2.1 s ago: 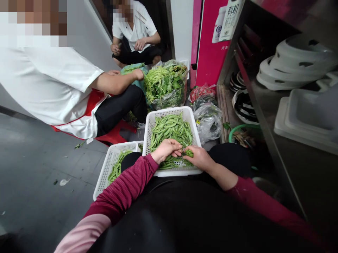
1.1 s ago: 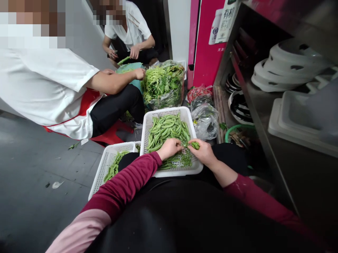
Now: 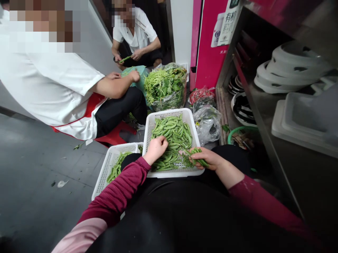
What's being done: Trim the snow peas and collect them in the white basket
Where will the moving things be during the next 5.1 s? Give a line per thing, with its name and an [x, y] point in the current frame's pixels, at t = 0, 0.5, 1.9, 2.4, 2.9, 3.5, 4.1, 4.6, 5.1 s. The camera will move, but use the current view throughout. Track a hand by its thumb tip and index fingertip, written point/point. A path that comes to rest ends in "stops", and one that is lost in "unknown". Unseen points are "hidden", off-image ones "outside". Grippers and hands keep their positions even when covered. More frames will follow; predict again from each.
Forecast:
handful of snow peas: [197, 156] [196, 156] [198, 144] [197, 146] [188, 152] [197, 147] [203, 144] [208, 142] [212, 140]
left hand: [167, 142]/[168, 145] [180, 154]/[179, 153] [180, 154]/[177, 156] [180, 158]/[180, 158] [182, 150]/[182, 153] [177, 156]/[178, 156] [181, 153]/[179, 158] [191, 151]/[190, 152] [181, 161]/[182, 161]
right hand: [191, 157]/[191, 156] [189, 157]/[189, 158] [191, 148]/[192, 145] [189, 150]/[190, 148] [184, 156]/[182, 151] [190, 150]/[190, 146] [194, 144]/[194, 138] unknown

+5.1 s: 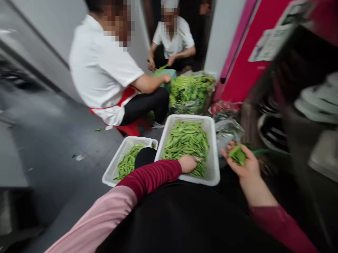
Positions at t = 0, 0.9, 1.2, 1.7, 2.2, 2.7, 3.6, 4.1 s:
handful of snow peas: [237, 155] [213, 160] [219, 159] [223, 156] [210, 160] [244, 154] [212, 162] [214, 166]
left hand: [195, 167]/[196, 168] [205, 155]/[204, 158] [200, 157]/[199, 160] [203, 160]/[203, 162] [204, 160]/[202, 159] [197, 168]/[198, 168] [206, 148]/[206, 150] [204, 172]/[201, 171]
right hand: [243, 147]/[237, 147] [208, 160]/[206, 157] [212, 158]/[211, 155] [216, 155]/[217, 152] [202, 165]/[202, 161] [250, 144]/[248, 144] [207, 157]/[205, 155] [209, 159]/[208, 158]

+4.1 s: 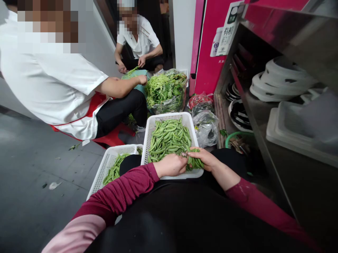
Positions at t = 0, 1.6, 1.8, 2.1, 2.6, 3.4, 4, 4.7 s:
handful of snow peas: [194, 160] [206, 148] [218, 142] [160, 149] hidden hidden hidden hidden
left hand: [186, 168]/[184, 168] [185, 159]/[187, 164] [187, 169]/[191, 159] [179, 177]/[183, 174] [165, 181]/[169, 179] [183, 166]/[183, 166] [184, 158]/[177, 159] [176, 157]/[178, 161]
right hand: [188, 154]/[188, 153] [210, 136]/[210, 137] [214, 132]/[214, 129] [155, 146]/[153, 143] [95, 157]/[104, 152] [187, 158]/[185, 158] [179, 153]/[181, 154] [182, 158]/[176, 156]

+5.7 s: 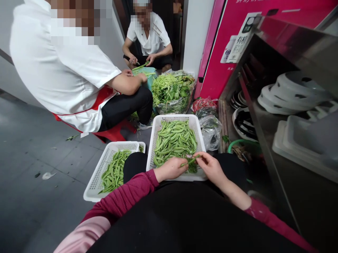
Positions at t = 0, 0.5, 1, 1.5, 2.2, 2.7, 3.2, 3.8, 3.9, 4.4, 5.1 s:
handful of snow peas: [190, 162] [190, 163] [199, 162] [202, 159] [198, 167] [196, 172] [194, 169] [214, 158] [212, 155] [193, 165] [211, 157]
left hand: [188, 166]/[186, 171] [186, 163]/[185, 168] [187, 164]/[187, 160] [189, 167]/[191, 165] [188, 179]/[186, 183] [185, 166]/[189, 157] [189, 165]/[189, 168] [186, 160]/[184, 161] [186, 159]/[184, 160] [191, 156]/[188, 165] [183, 166]/[184, 171]
right hand: [198, 159]/[194, 156] [188, 166]/[187, 165] [195, 164]/[196, 163] [197, 156]/[198, 161] [188, 168]/[190, 173] [193, 167]/[193, 172] [189, 172]/[191, 175] [213, 149]/[208, 147] [205, 154]/[202, 154] [192, 164]/[188, 162] [202, 156]/[202, 157]

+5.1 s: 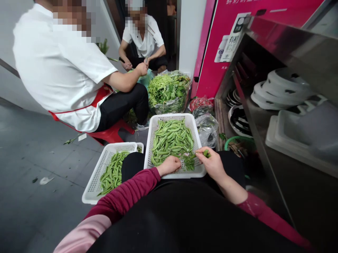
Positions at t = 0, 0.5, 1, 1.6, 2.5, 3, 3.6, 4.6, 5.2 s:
handful of snow peas: [206, 153] [193, 161] [215, 150] [193, 154] [192, 163] [190, 161] [198, 164] [219, 141] [206, 155]
left hand: [180, 164]/[181, 169] [187, 167]/[183, 171] [183, 165]/[188, 162] [185, 156]/[184, 157] [187, 177]/[184, 181] [187, 175]/[185, 176] [179, 153]/[178, 151] [190, 161]/[189, 167] [181, 158]/[181, 157]
right hand: [197, 153]/[197, 154] [193, 160]/[189, 159] [213, 142]/[214, 147] [188, 154]/[187, 153] [186, 161]/[183, 161] [185, 157]/[182, 155] [193, 157]/[188, 161] [220, 137]/[214, 135] [199, 149]/[201, 151]

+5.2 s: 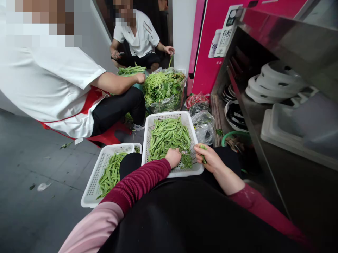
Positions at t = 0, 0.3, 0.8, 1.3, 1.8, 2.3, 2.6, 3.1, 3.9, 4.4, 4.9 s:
handful of snow peas: [203, 153] [199, 151] [190, 154] [192, 160] [199, 163] [193, 164] [209, 146] [186, 158] [193, 162] [198, 165] [205, 146]
left hand: [179, 157]/[179, 156] [179, 153]/[178, 151] [177, 145]/[177, 147] [185, 164]/[185, 163] [179, 156]/[184, 148] [186, 168]/[183, 171] [187, 157]/[188, 160] [184, 149]/[189, 152] [186, 170]/[185, 172] [182, 160]/[187, 154] [186, 153]/[190, 159]
right hand: [195, 147]/[198, 150] [192, 151]/[192, 151] [183, 152]/[182, 153] [185, 155]/[188, 157] [192, 165]/[194, 165] [187, 167]/[190, 168] [211, 139]/[210, 139] [179, 163]/[183, 160] [187, 157]/[185, 158] [193, 162]/[187, 163] [200, 141]/[200, 142]

